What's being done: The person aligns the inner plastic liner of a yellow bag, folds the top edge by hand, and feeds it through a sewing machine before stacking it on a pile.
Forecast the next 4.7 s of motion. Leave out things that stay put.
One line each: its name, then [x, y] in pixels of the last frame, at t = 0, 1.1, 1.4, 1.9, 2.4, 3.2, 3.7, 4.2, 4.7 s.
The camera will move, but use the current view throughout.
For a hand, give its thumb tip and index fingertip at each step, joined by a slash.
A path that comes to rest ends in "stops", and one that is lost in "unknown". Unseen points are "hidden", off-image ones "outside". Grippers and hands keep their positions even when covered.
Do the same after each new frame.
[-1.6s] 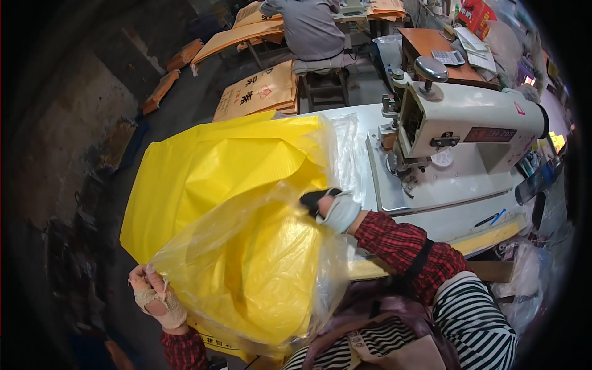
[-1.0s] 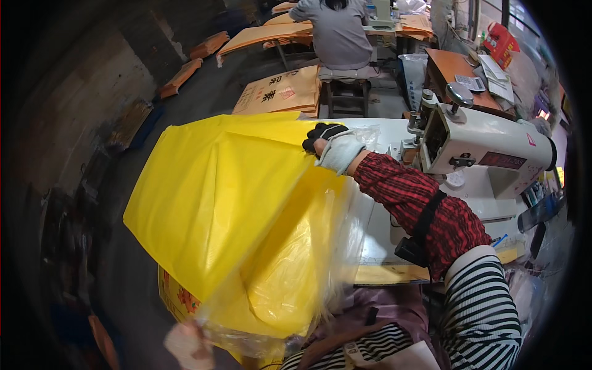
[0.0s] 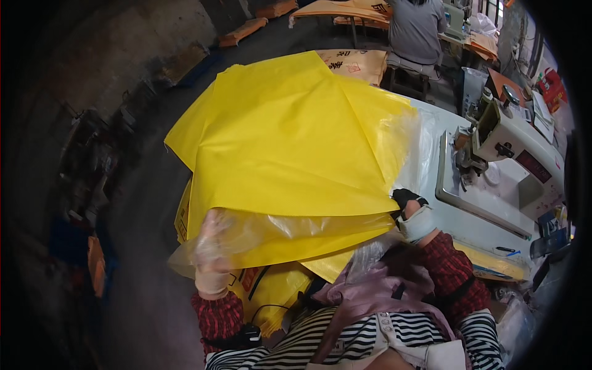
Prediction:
yellow woven bag with plastic liner: [287, 166] [341, 177] [347, 148] [358, 176] [399, 138] [395, 167] [407, 146] [422, 147] [433, 134]
left hand: [224, 246]/[220, 213] [294, 55]/[285, 49] [422, 84]/[413, 87] [433, 158]/[433, 153] [403, 176]/[397, 172] [386, 290]/[384, 280] [408, 212]/[401, 195] [416, 236]/[414, 228] [450, 226]/[444, 219]
right hand: [396, 209]/[395, 198] [401, 274]/[399, 262] [407, 277]/[403, 267] [419, 293]/[427, 277] [438, 229]/[442, 215] [427, 230]/[444, 204] [437, 206]/[446, 186] [446, 205]/[449, 193] [430, 222]/[445, 200]

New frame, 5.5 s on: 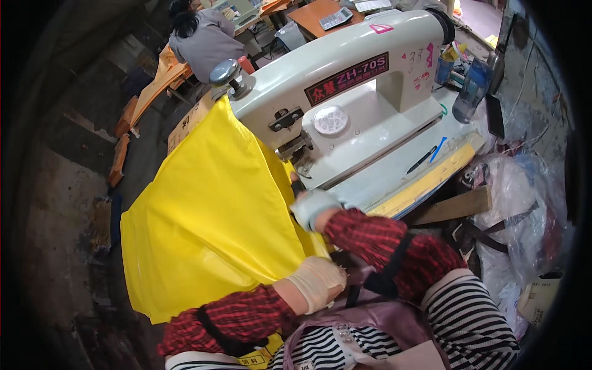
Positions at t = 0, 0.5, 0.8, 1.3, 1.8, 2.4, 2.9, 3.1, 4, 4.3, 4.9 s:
yellow woven bag with plastic liner: [217, 227] [215, 199] [222, 226] [214, 222] [217, 216] [219, 215] [217, 216] [220, 214] [200, 206] [170, 222] [119, 206]
left hand: [329, 291]/[329, 281] [276, 262]/[274, 259] [333, 272]/[333, 273] [296, 253]/[277, 250] [303, 207]/[304, 209] [310, 215]/[311, 209] [324, 220]/[319, 216] [343, 256]/[322, 243] [299, 236]/[292, 228] [203, 259]/[211, 252] [44, 225]/[46, 220]
right hand: [301, 214]/[304, 207] [309, 238]/[314, 217] [303, 214]/[303, 178] [326, 253]/[325, 247] [323, 257]/[327, 241] [326, 218]/[320, 212] [321, 214]/[317, 210] [311, 221]/[320, 214] [272, 190]/[276, 184] [265, 195]/[260, 177] [307, 218]/[301, 208]

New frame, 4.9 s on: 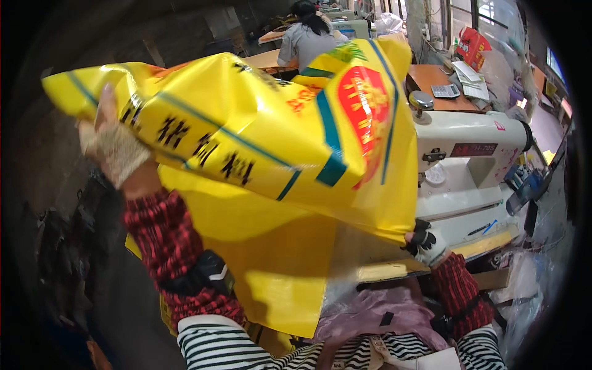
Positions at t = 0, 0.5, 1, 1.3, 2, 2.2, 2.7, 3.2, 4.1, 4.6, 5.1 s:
yellow woven bag with plastic liner: [268, 139] [250, 228] [270, 260] [265, 261] [224, 287] [210, 321] [197, 337] [201, 335] [223, 301] stops
yellow woven bag with plastic liner: [264, 250] [264, 250] [264, 250] [264, 250] [264, 250] [264, 250] [264, 250] [264, 250] [248, 222] [261, 200] [259, 212]
left hand: [113, 94]/[117, 93] [179, 273]/[179, 269] [233, 253]/[218, 238] [243, 253]/[233, 241] outside outside outside outside [314, 241]/[305, 235] [279, 218]/[276, 224] [186, 259]/[189, 262]
right hand: [405, 236]/[397, 228] [341, 325]/[330, 315] [364, 261]/[363, 252] [407, 250]/[406, 244] [345, 273]/[344, 272] [314, 330]/[307, 322] [302, 306]/[308, 301] [327, 296]/[329, 293] [343, 298]/[334, 296] [309, 328]/[312, 325] [340, 187]/[344, 173]

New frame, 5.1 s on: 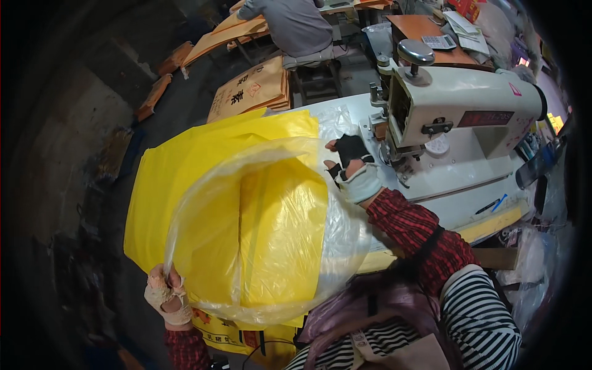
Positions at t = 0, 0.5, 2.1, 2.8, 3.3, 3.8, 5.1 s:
yellow woven bag with plastic liner: [231, 208] [216, 212] [190, 289] [207, 300] [218, 304] [269, 227] [300, 191]
left hand: [165, 271]/[170, 272] [172, 283]/[168, 281] [218, 343]/[185, 336] [176, 346]/[174, 332] [170, 350]/[174, 345] [224, 114]/[228, 108] [283, 270]/[278, 267]
right hand: [325, 166]/[330, 148] [300, 190]/[296, 184] [330, 263]/[323, 257] [360, 256]/[352, 252] [367, 259]/[361, 256] [384, 303]/[383, 293] [393, 226]/[388, 211]

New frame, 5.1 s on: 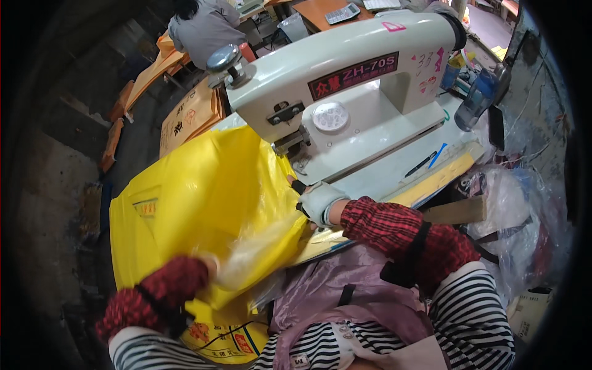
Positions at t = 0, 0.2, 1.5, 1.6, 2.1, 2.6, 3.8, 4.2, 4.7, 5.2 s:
yellow woven bag with plastic liner: [204, 208] [203, 235] [199, 191] [208, 214] [202, 203] [199, 193] [200, 216] [201, 219] [203, 218] [210, 209]
left hand: [230, 278]/[228, 275] [260, 311]/[258, 303] [277, 273]/[265, 269] [313, 301]/[304, 298] [286, 291]/[280, 281] [293, 245]/[302, 224] [281, 255]/[265, 244] [297, 224]/[296, 225] [313, 242]/[317, 240] [322, 297]/[319, 295]
right hand: [309, 214]/[302, 200] [300, 216]/[298, 214] [287, 199]/[295, 168] [284, 204]/[293, 188] [286, 199]/[292, 165] [302, 243]/[305, 219] [316, 266]/[317, 255] [316, 272]/[316, 253] [319, 245]/[316, 230] [310, 241]/[320, 236]

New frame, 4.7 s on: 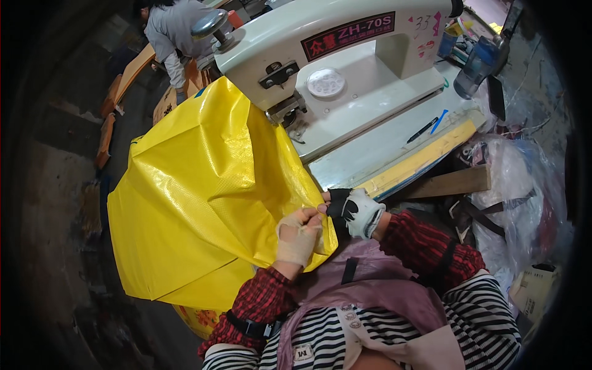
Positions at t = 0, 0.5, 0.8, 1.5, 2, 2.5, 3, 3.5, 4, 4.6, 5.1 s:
yellow woven bag with plastic liner: [204, 194] [211, 186] [193, 164] [169, 179] [120, 203] [114, 185] [184, 230] [187, 259] [203, 232] [195, 248] [202, 322]
left hand: [321, 214]/[324, 211] [331, 273]/[328, 271] [311, 210]/[304, 203] [307, 218]/[299, 209] [143, 234]/[156, 225] [44, 200]/[47, 191] [140, 285]/[145, 284] [167, 315]/[172, 315] [157, 287]/[162, 284] [250, 338]/[252, 337] [293, 367]/[294, 367]
right hand: [326, 218]/[322, 202] [316, 214]/[327, 209] [307, 183]/[310, 182] [214, 196]/[209, 178] [188, 231]/[199, 208] [298, 230]/[285, 214] [312, 277]/[304, 268] [263, 200]/[254, 184] [350, 163]/[352, 145] [302, 217]/[300, 213] [261, 284]/[272, 281]

